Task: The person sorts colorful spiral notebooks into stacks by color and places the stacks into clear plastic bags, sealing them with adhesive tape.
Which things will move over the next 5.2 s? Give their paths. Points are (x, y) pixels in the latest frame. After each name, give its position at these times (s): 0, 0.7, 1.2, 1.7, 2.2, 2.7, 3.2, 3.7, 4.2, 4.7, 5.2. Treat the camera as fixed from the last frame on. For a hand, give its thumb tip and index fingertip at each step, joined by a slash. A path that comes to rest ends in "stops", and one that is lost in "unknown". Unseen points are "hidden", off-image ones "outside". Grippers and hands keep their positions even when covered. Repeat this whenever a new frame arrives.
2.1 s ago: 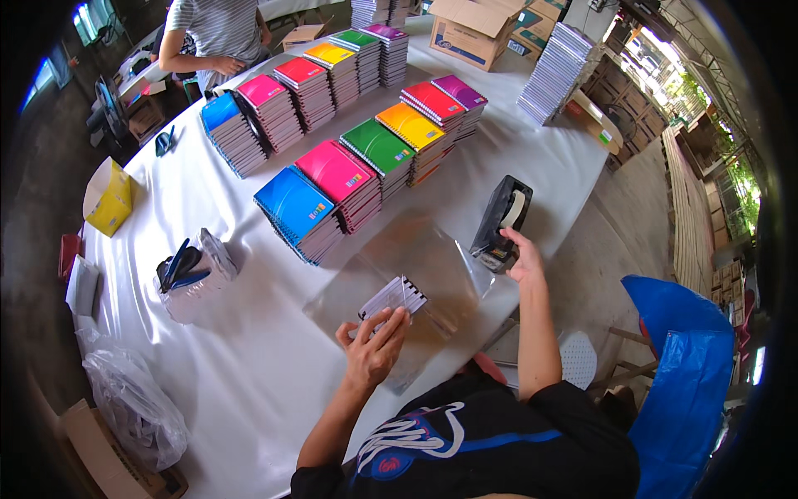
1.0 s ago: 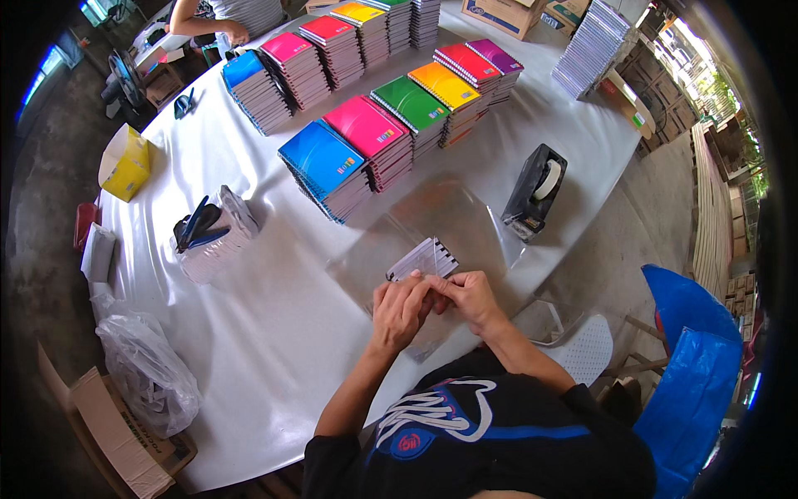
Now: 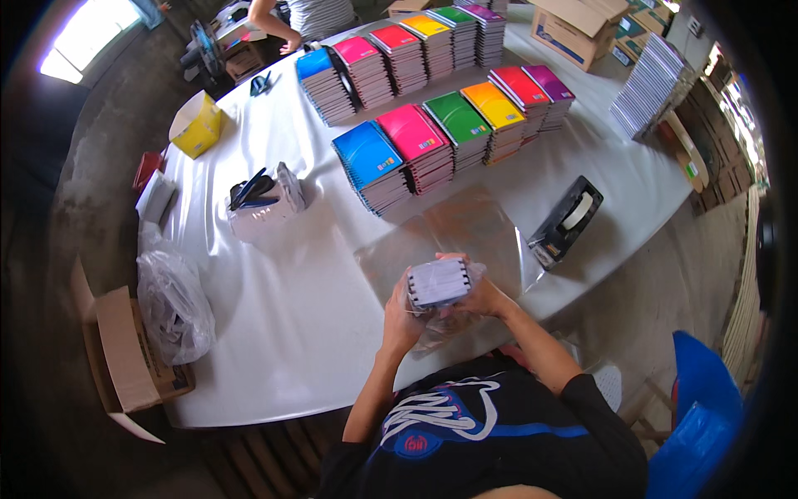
plastic-wrapped notebook bundle with purple cover: (439, 284) (437, 285) (444, 287) (451, 279) (452, 280) (455, 282) (456, 279) (459, 278) (461, 281) (456, 275) (455, 277)
black tape dispenser: (566, 222) (566, 222) (566, 222) (566, 222) (567, 223) (544, 278) (545, 242) (558, 235) stops
left hand: (439, 314)/(414, 270) (432, 344)/(402, 284) (443, 336)/(437, 296) (430, 331)/(446, 284) (426, 331)/(450, 288) (426, 334)/(458, 293) (423, 331)/(459, 293) (425, 331)/(462, 293) (428, 333)/(467, 296) (422, 341)/(466, 293) (453, 319)/(461, 292)
right hand: (446, 315)/(448, 250) (462, 329)/(469, 285) (473, 317)/(451, 298) (490, 293)/(482, 264) (549, 260)/(566, 248) (532, 328)/(549, 320) (523, 285)/(539, 278) (558, 271)/(557, 269) (557, 292)/(563, 291) (461, 284)/(451, 215) (476, 299)/(462, 287)

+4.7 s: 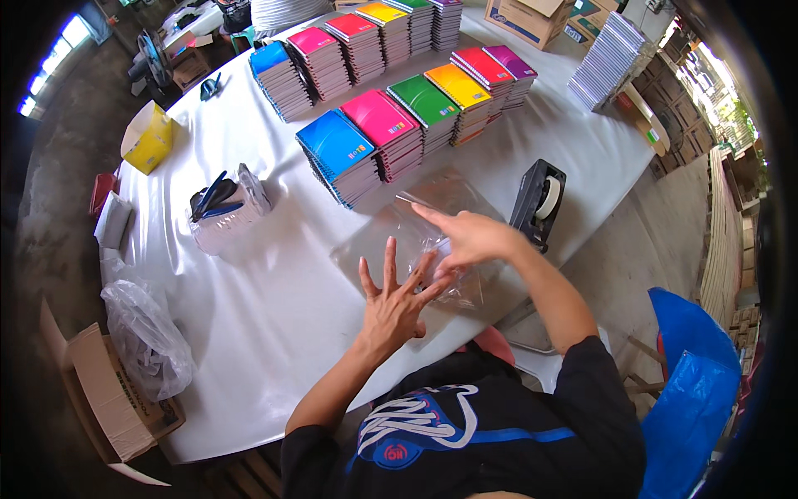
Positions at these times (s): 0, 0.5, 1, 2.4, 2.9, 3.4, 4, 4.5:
plastic-wrapped notebook bundle with purple cover: (439, 259) (439, 262) (434, 261) (418, 271) (442, 276) (442, 271) (453, 270) (451, 268)
left hand: (414, 333)/(452, 277) (442, 305)/(447, 277) (432, 259)/(411, 229) (422, 271)/(381, 235) (429, 260)/(428, 259) (433, 278)/(428, 246) (444, 298)/(453, 280) (445, 297)/(453, 280)
right hand: (446, 268)/(424, 200) (464, 281)/(452, 270) (436, 289)/(428, 206) (434, 237)/(414, 198) (441, 262)/(440, 251) (447, 263)/(446, 259) (546, 227)/(539, 231) (543, 250)/(528, 252)

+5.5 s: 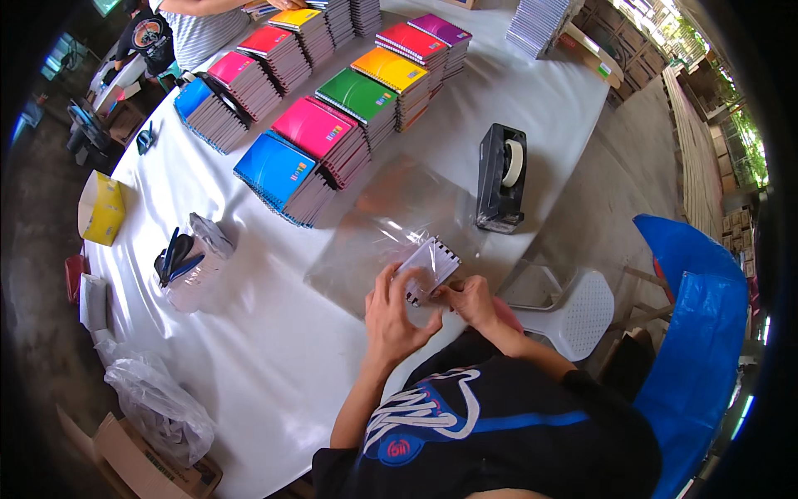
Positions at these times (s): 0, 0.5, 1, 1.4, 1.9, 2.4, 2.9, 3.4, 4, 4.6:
plastic-wrapped notebook bundle with purple cover: (428, 267) (407, 280) (563, 119) (548, 96) stops
bunch of spiral notebooks with blue cover: (274, 168) (274, 168) (274, 168) (274, 168) (274, 168) (274, 168) (274, 168) (262, 173) (282, 219) (342, 199)
pink spiral notebooks: (312, 126) (312, 126) (312, 126) (312, 126) (312, 126) (312, 126) (312, 126) (312, 126) (307, 127) (338, 209)
clear plastic bag sheet: hidden hidden (396, 247) (395, 246) (408, 233) (406, 225) (415, 254) stops
left hand: (433, 309)/(409, 263) (369, 271)/(386, 264) (405, 257)/(379, 236) (419, 234)/(393, 214) (466, 240)/(420, 195) (476, 231)/(438, 192) (267, 200)/(244, 215) (276, 199)/(244, 206) (273, 232)/(264, 219) (339, 210)/(324, 196)
right hand: (431, 292)/(444, 306) (431, 288)/(396, 255) (581, 127)/(578, 95) (543, 138)/(550, 117) (498, 232)/(505, 212) (497, 208)/(507, 196) (470, 159)/(465, 147) (277, 189)/(280, 153) (344, 130)/(313, 126) (398, 151)/(341, 120)

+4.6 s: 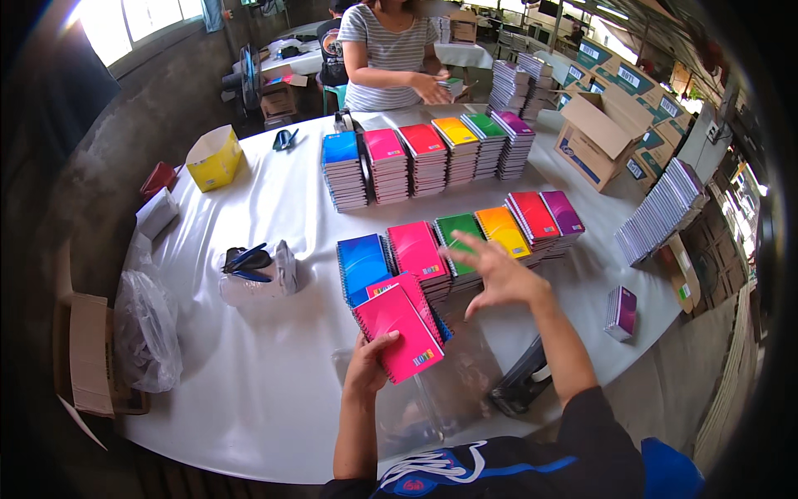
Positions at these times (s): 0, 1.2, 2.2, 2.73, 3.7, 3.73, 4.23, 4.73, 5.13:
bunch of spiral notebooks with blue cover: (407, 327) (424, 320) (469, 327) (475, 331) (488, 326) (486, 328) (479, 329) (432, 391) (391, 415)
green spiral notebooks: (459, 240) (424, 319) (462, 330) (468, 334) (504, 312) (503, 314) (498, 314) hidden hidden
red spiral notebooks: (534, 216) (534, 216) (531, 213) (532, 215) (482, 328) (480, 330) (474, 330) hidden hidden
purple spiral notebooks: (562, 212) (562, 212) (562, 212) (562, 212) (564, 216) (562, 219) (583, 194) (427, 386) hidden
left hand: (399, 331)/(396, 310) (400, 322)/(419, 309) (455, 334)/(457, 323) (463, 335)/(462, 322) (463, 331)/(474, 321) (462, 331)/(472, 322) (459, 333)/(468, 322) (400, 385)/(418, 365) (344, 413)/(351, 371)
right hand: (473, 313)/(446, 263) (472, 337)/(449, 310) (545, 232)/(534, 220) (541, 245)/(538, 238) (567, 238)/(562, 211) (566, 237)/(561, 212) (587, 208)/(590, 196) (479, 430)/(437, 410) (403, 433)/(397, 389)

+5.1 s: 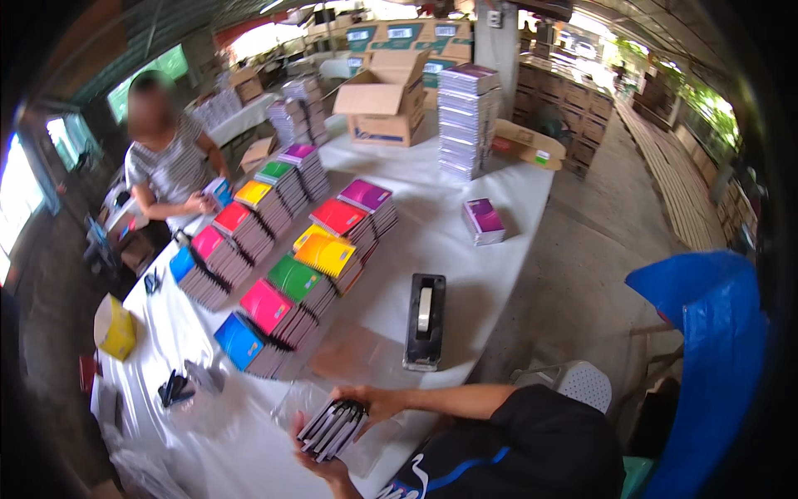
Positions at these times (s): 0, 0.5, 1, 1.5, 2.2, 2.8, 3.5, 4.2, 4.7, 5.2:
bunch of spiral notebooks with blue cover: (332, 429) (340, 408) (355, 401) (350, 388) (351, 387) (353, 387) (354, 386) (350, 391) (338, 389) (339, 406)
clear plastic bag sheet: (349, 380) (349, 380) (349, 380) (349, 380) (349, 380) (359, 393) stops
left hand: (297, 448)/(289, 417) (359, 424)/(312, 407) (373, 405)/(334, 404) (352, 423)/(323, 427) (349, 422)/(320, 431) (328, 425)/(329, 434) (320, 423)/(317, 428) (364, 416)/(313, 396) (385, 410)/(316, 379) (348, 427)/(326, 402)
right hand: (360, 439)/(326, 408) (358, 428)/(334, 389) (373, 417)/(351, 386) (354, 379)/(353, 377) (355, 380)/(354, 378) (356, 381)/(353, 376) (356, 378)/(354, 375) (354, 388)/(351, 383) (352, 396)/(346, 355) (350, 401)/(346, 369)

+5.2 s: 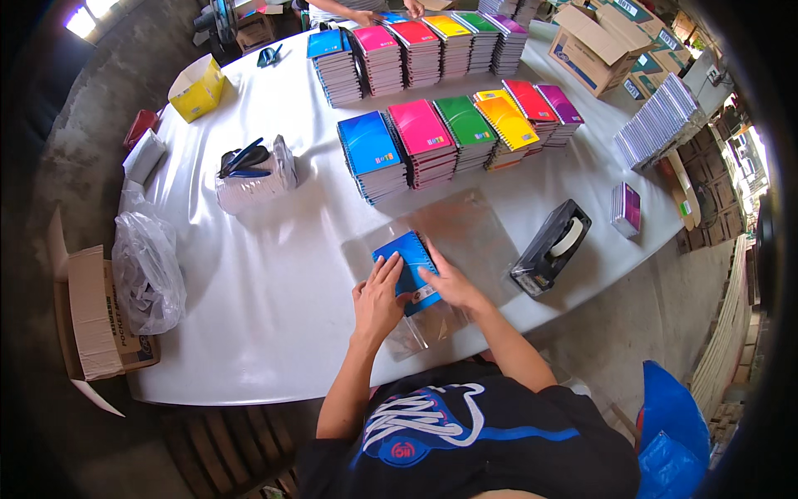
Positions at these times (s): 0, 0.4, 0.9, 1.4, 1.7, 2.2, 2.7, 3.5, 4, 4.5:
clear plastic bag sheet: (426, 274) (434, 269) (411, 284) (418, 281) (419, 283) (418, 287) (414, 286) (413, 286) (412, 283) (419, 285)
left hand: (404, 297)/(400, 260) (406, 296)/(399, 258) (411, 294)/(427, 260) (411, 293)/(423, 262) (419, 294)/(420, 260) (431, 298)/(410, 260) (404, 281)/(399, 260) (409, 293)/(402, 260) (411, 292)/(400, 253) (413, 293)/(385, 245)
right hand: (421, 271)/(435, 237) (459, 265)/(475, 242) (418, 314)/(411, 287) (398, 199)/(385, 176) (438, 273)/(396, 262) (427, 283)/(424, 277) (417, 286)/(368, 251) (559, 266)/(553, 262) (434, 289)/(431, 260) (429, 276)/(454, 231)

